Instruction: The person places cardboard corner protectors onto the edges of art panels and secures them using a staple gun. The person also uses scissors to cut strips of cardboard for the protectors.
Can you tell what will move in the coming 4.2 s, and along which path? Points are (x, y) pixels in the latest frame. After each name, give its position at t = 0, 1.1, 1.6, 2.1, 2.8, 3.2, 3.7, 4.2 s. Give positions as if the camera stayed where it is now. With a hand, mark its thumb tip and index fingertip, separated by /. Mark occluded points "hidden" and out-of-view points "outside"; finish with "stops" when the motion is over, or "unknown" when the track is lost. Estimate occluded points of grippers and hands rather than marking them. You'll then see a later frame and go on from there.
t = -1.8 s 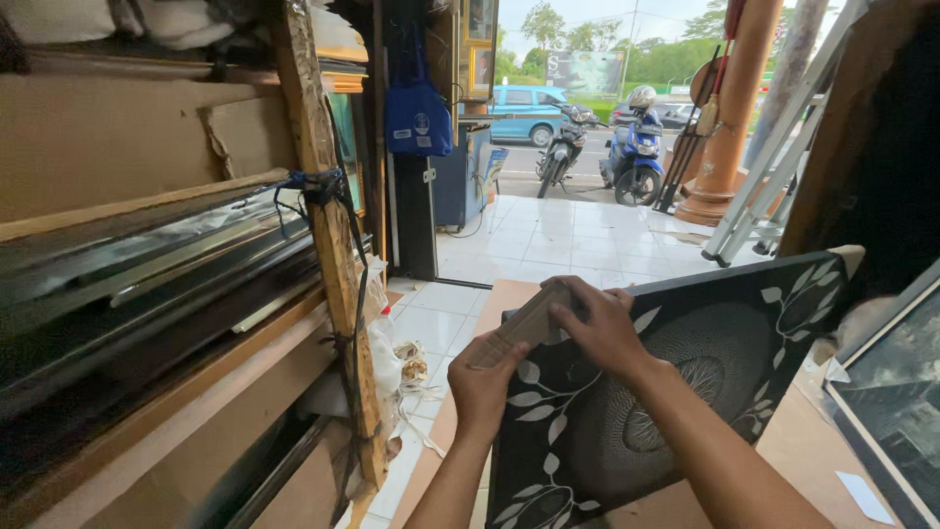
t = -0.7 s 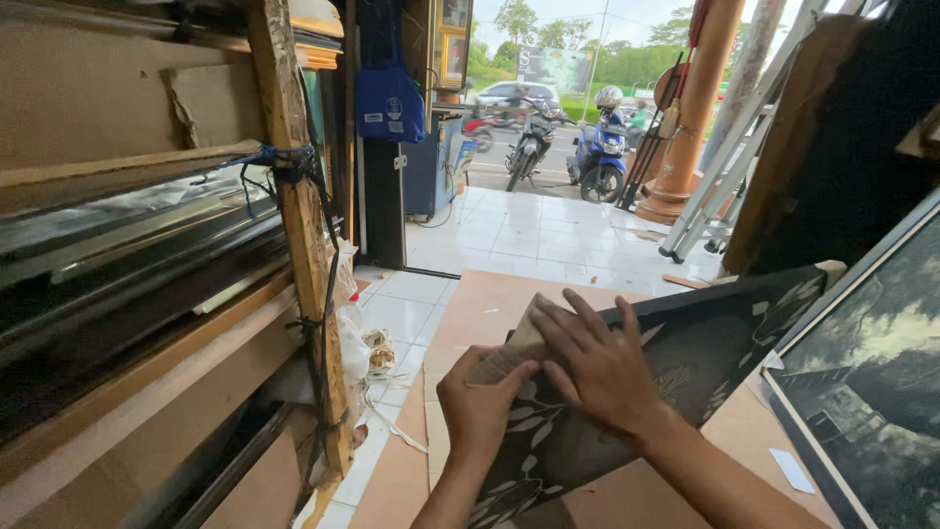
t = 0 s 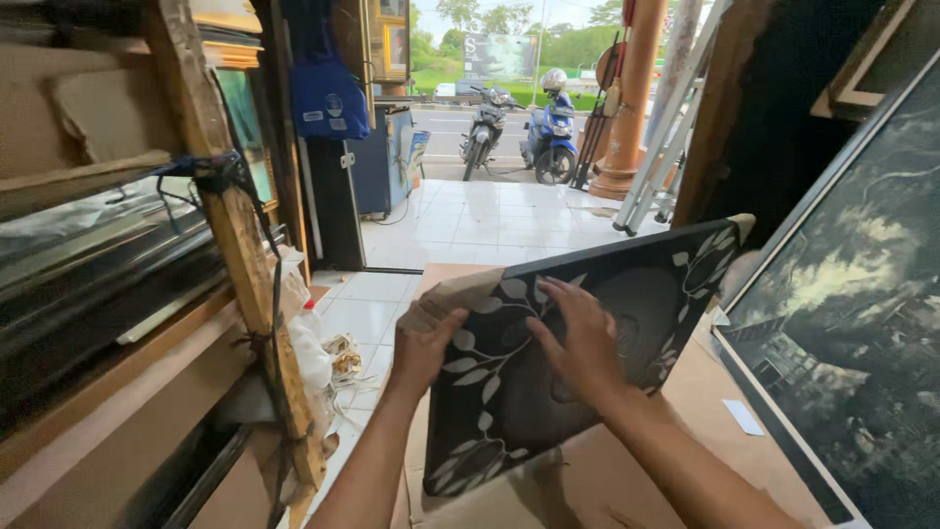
black art panel with white leaves: (585, 367) (680, 409) (661, 454) (631, 478) stops
folded cardboard corner protector: (452, 294) (560, 448) outside outside outside outside outside outside
left hand: (469, 308)/(461, 300) (546, 481)/(547, 441) outside outside outside outside outside outside
right hand: (529, 329)/(540, 292) outside outside outside outside outside outside outside

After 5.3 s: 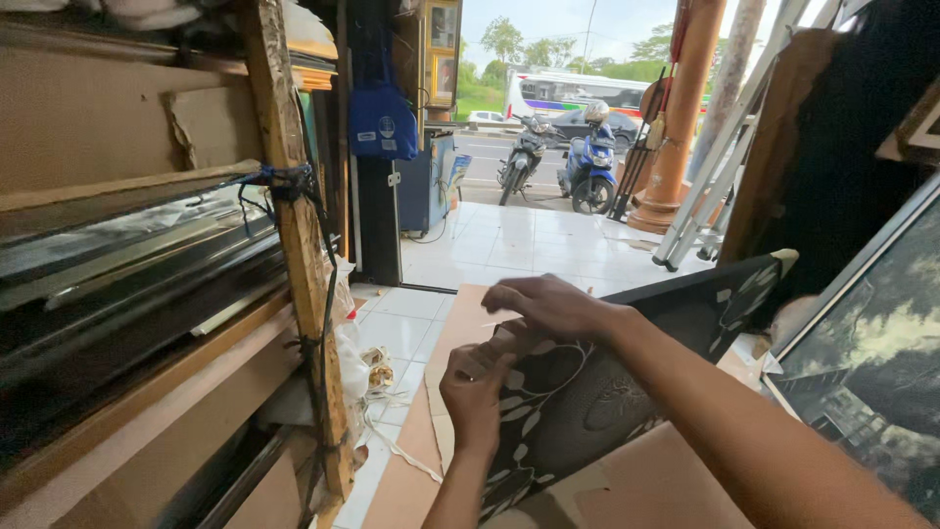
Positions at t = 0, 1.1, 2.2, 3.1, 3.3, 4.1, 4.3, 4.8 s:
black art panel with white leaves: (617, 397) (634, 391) (674, 457) (635, 496) (632, 490) (627, 499) (624, 496) (622, 489)
folded cardboard corner protector: (502, 341) (526, 353) (624, 521) outside outside outside outside outside
left hand: (512, 365)/(495, 371) (507, 337)/(507, 340) outside/(586, 515) outside outside outside outside outside
right hand: (496, 303)/(496, 318) (504, 393)/(507, 333) outside outside outside outside outside outside

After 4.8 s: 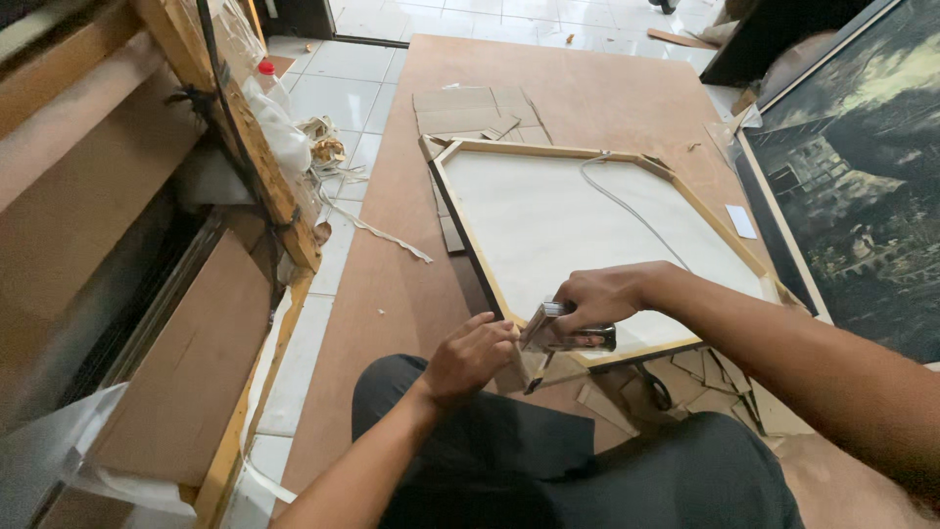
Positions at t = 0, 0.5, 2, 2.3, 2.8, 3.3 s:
black art panel with white leaves: (595, 242) (602, 242) (596, 102) (562, 79) outside (534, 23)
folded cardboard corner protector: (540, 369) (539, 364) outside outside (199, 93) hidden
metal staple gun: (562, 331) (583, 328) hidden hidden hidden hidden
left hand: (531, 359)/(521, 357) (529, 351)/(525, 341) (464, 13)/(458, 9) outside (197, 88)/(247, 72) (251, 186)/(315, 206)
right hand: (554, 337)/(579, 343) (579, 352)/(601, 355) (451, 161)/(513, 133) (506, 197)/(531, 213) (646, 168)/(620, 213) (711, 174)/(679, 208)

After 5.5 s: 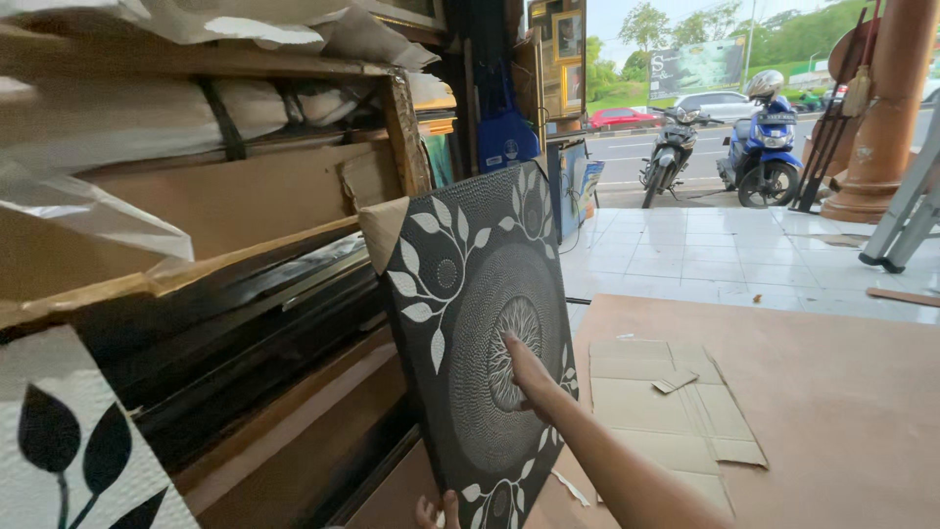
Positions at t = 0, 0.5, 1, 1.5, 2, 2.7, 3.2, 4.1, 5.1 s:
black art panel with white leaves: (507, 353) (507, 373) (507, 373) (507, 373) (507, 373) (507, 373) hidden hidden hidden
white art panel with black leaves: (73, 448) (73, 448) outside (414, 314) (676, 310) outside outside (824, 399) (826, 396)
left hand: (438, 472)/(411, 495) (316, 428)/(302, 393) (69, 341)/outside outside (509, 128)/(290, 48) outside outside outside outside
right hand: (509, 336)/(511, 339) (356, 334)/(352, 344) (167, 425)/(145, 442) (538, 23)/(536, 79) outside outside outside outside outside

